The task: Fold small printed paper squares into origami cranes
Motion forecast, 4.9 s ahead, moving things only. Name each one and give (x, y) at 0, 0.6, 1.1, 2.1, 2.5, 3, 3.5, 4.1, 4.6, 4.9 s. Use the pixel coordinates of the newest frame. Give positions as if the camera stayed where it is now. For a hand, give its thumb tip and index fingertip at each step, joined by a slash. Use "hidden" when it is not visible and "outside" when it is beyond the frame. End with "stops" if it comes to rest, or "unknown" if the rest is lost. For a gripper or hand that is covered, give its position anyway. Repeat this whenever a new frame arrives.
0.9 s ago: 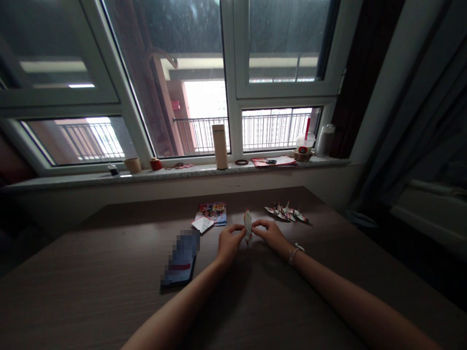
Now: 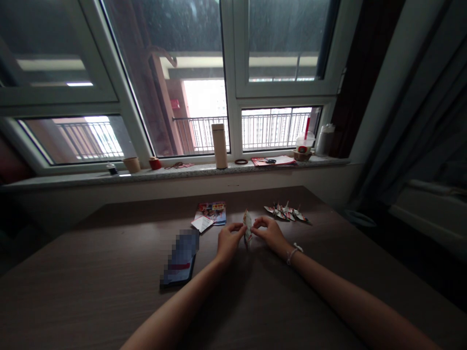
left hand: (246, 227)/(245, 226) (245, 228)/(244, 227) (244, 230)/(243, 227) (245, 238)/(248, 234) (245, 238)/(246, 227) (245, 236)/(243, 226) (243, 235)/(240, 237) (248, 240)/(247, 242) (250, 242)/(250, 240) (250, 241)/(250, 236)
right hand: (250, 229)/(255, 227) (251, 229)/(256, 224) (251, 231)/(255, 226) (250, 237)/(250, 236) (250, 237)/(250, 236) (252, 238)/(250, 234) (253, 236)/(251, 233) (258, 234)/(249, 230) (255, 231)/(253, 231) (253, 233)/(252, 230)

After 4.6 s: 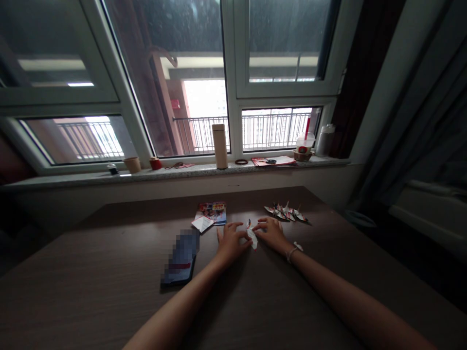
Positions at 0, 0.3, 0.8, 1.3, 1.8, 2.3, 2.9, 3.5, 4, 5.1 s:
left hand: (250, 243)/(250, 240) (250, 241)/(250, 236) (248, 240)/(250, 232) (248, 239)/(248, 233) (248, 239)/(245, 231) (247, 239)/(247, 234) (247, 239)/(246, 231) (246, 239)/(243, 230) (245, 234)/(244, 233) (240, 226)/(239, 227)

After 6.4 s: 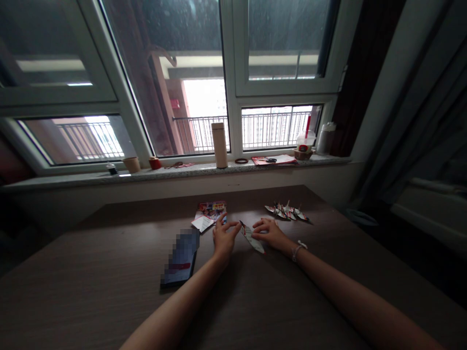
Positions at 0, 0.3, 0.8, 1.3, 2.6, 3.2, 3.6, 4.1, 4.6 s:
left hand: (239, 225)/(239, 225) (238, 224)/(238, 225) (242, 226)/(239, 227) (243, 228)/(242, 232) (239, 224)/(239, 226) (238, 224)/(237, 223) (246, 237)/(246, 234) stops

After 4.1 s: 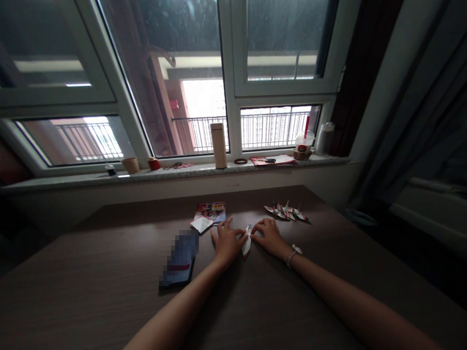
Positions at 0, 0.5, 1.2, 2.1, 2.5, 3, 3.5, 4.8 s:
left hand: (246, 237)/(245, 233) (245, 236)/(244, 236) (246, 241)/(246, 235) (252, 252)/(246, 232) (247, 239)/(245, 236) (249, 239)/(245, 235) (251, 245)/(245, 236) (251, 250)/(247, 233)
right hand: (251, 235)/(250, 233) (248, 234)/(250, 235) (251, 238)/(250, 231) (254, 251)/(251, 233) (252, 235)/(254, 235) (251, 241)/(252, 235) (255, 251)/(252, 235) (256, 241)/(253, 241)

